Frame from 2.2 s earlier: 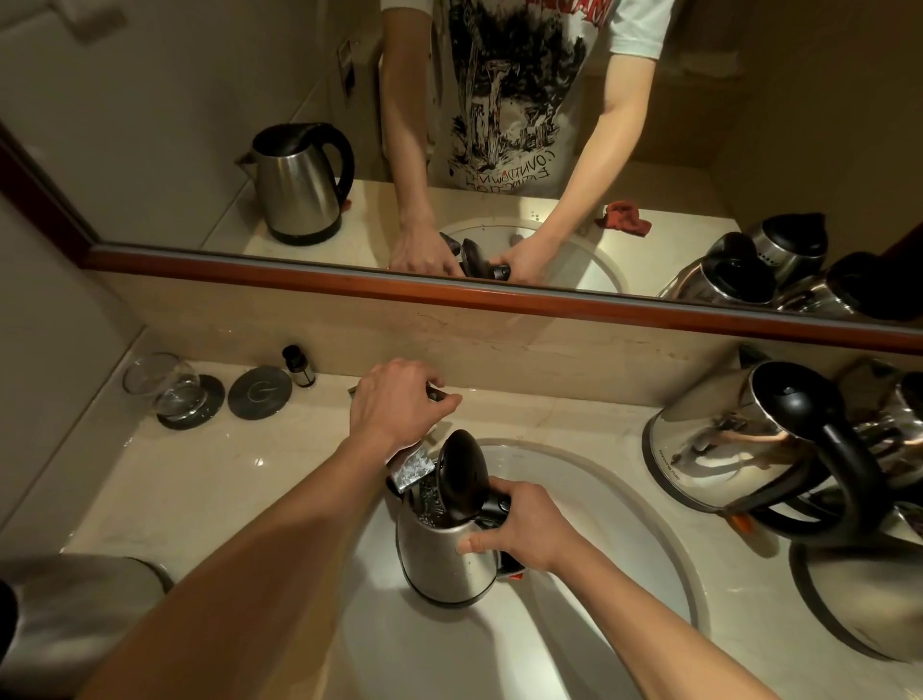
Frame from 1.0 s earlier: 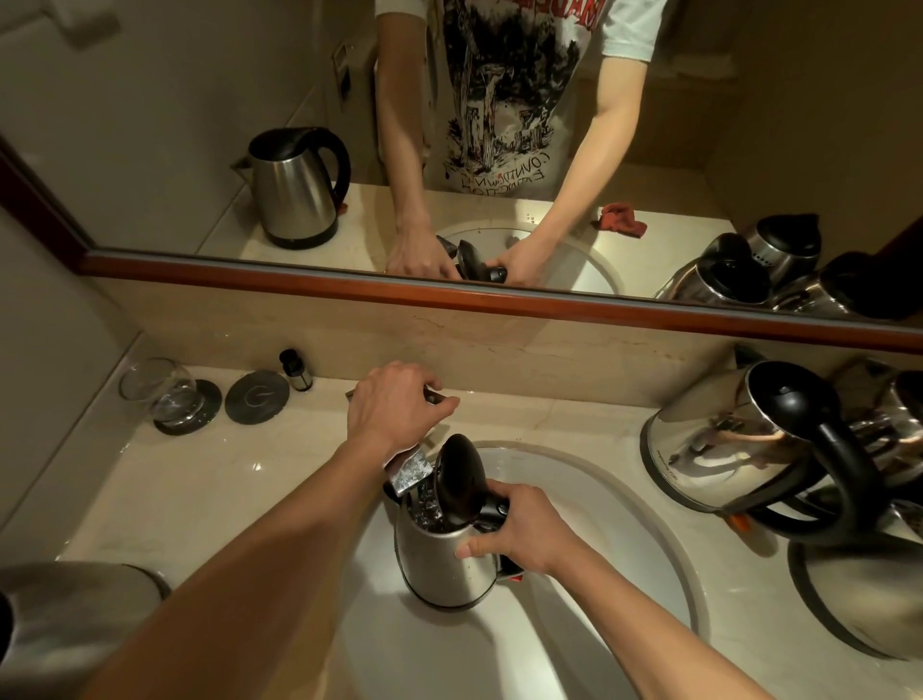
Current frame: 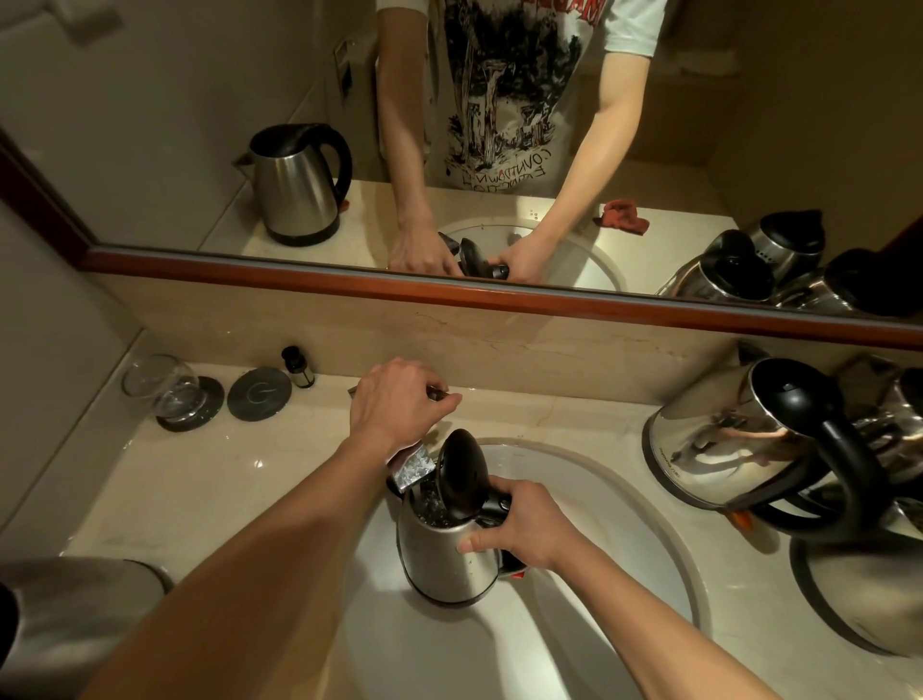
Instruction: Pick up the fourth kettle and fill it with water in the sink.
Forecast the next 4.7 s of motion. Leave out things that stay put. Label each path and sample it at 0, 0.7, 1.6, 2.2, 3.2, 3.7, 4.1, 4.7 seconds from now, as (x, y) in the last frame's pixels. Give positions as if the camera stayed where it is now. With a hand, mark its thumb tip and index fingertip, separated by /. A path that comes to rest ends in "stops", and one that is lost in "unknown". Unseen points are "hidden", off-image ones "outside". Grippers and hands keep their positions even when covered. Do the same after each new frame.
steel kettle with black lid and handle: (448, 534) (450, 534) (449, 534) (449, 533) (454, 538) (454, 547) (498, 572) (750, 662)
chrome faucet lever: (385, 403) (385, 403) (385, 403) (385, 403) (385, 409) (384, 413) (389, 428) (389, 428)
left hand: (457, 386)/(443, 391) (458, 386)/(443, 396) (457, 387)/(442, 399) (458, 387)/(442, 399) (453, 377)/(436, 402) (451, 378)/(439, 400) (431, 366)/(439, 364) (642, 580)/(629, 533)
right hand: (457, 550)/(463, 492) (459, 551)/(463, 492) (457, 551)/(466, 489) (455, 548)/(464, 491) (471, 572)/(470, 506) (477, 561)/(484, 514) (559, 551)/(535, 526) outside/(851, 577)

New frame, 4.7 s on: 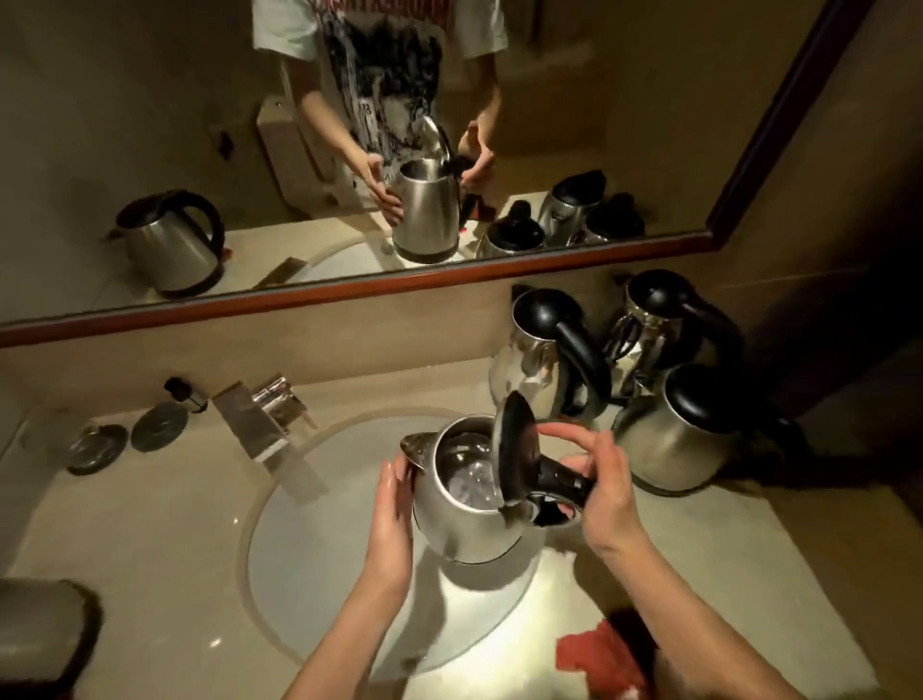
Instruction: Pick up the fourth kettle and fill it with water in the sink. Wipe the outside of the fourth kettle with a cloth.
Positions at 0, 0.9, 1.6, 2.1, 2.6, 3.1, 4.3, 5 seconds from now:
steel kettle with black lid and handle: (473, 494) (672, 540) (683, 554) (716, 567) (704, 553) (703, 558) (716, 562) (716, 562)
red cloth: (603, 660) (603, 660) (603, 660) (603, 660) (603, 660) (603, 660) (607, 617) (599, 655)
left hand: (394, 459)/(425, 442) (603, 474)/(637, 482) (617, 498)/(663, 504) (751, 523)/(684, 451) (706, 512)/(693, 465) (671, 513)/(647, 480) (605, 613)/(618, 623) (617, 664)/(608, 660)
right hand: (602, 424)/(543, 421) (829, 504)/(737, 492) (771, 501)/(714, 510) (748, 492)/(716, 508) (785, 499)/(716, 500) (799, 499)/(722, 495) (689, 592)/(634, 616) (638, 634)/(627, 612)

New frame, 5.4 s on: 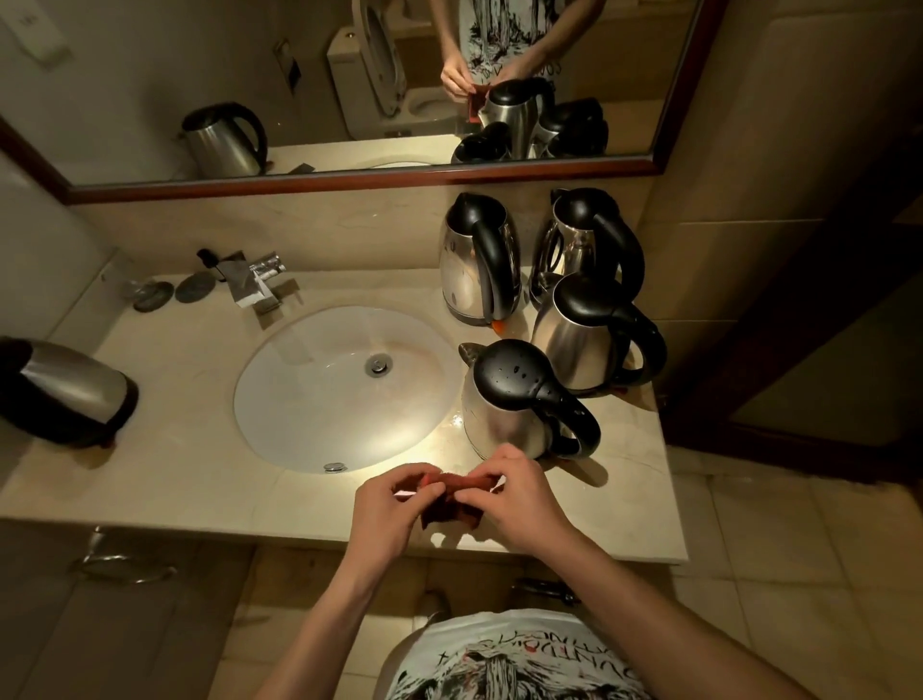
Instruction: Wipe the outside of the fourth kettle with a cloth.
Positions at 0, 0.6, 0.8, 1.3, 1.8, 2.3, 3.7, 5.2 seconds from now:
steel kettle with black lid and handle: (513, 401) (513, 401) (511, 399) (514, 397) (506, 412) (508, 413) (514, 418) (543, 410)
red cloth: (453, 494) (436, 432) (456, 393) (457, 384) (460, 379) (463, 381) (481, 454) (529, 377)
left hand: (441, 486)/(442, 473) (424, 420)/(434, 415) (462, 388)/(464, 366) (463, 394)/(467, 366) (456, 375)/(480, 364) (458, 366)/(489, 370) (471, 445)/(470, 431) (570, 399)/(537, 354)
right hand: (456, 489)/(462, 480) (572, 375)/(542, 385) (563, 350)/(546, 339) (574, 346)/(539, 337) (572, 364)/(541, 356) (574, 369)/(549, 361) (579, 369)/(551, 367) (614, 354)/(558, 355)

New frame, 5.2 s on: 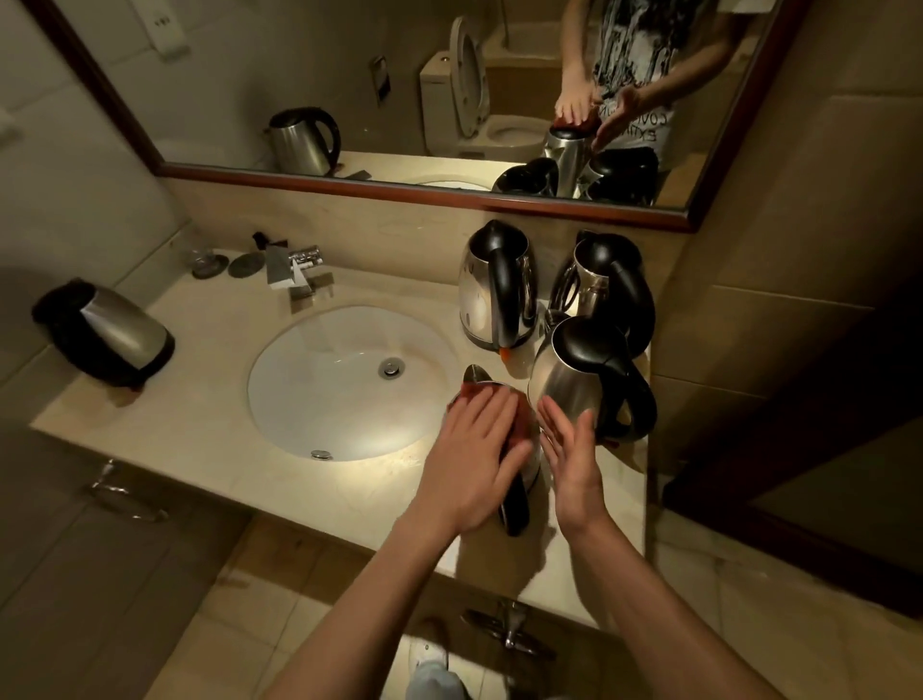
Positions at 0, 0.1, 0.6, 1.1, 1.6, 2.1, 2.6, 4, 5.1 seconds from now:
steel kettle with black lid and handle: (508, 445) (508, 441) (507, 444) (484, 433) (496, 441) (506, 438) (499, 439) (479, 438) (489, 459)
red cloth: (498, 408) (497, 396) (497, 408) (464, 431) (545, 466) (532, 429) (520, 427) (500, 418) (533, 474)
left hand: (529, 439)/(514, 387) (530, 409)/(507, 367) (527, 439)/(510, 387) (428, 416)/(461, 399) (478, 429)/(477, 400) (501, 399)/(504, 396) (493, 415)/(484, 393) (471, 412)/(464, 384) (485, 425)/(470, 394)
right hand: (583, 404)/(539, 394) (578, 407)/(536, 395) (580, 418)/(540, 390) (479, 444)/(463, 400) (570, 439)/(544, 423) (550, 410)/(533, 387) (519, 459)/(520, 416) (518, 425)/(501, 398) (521, 473)/(520, 453)

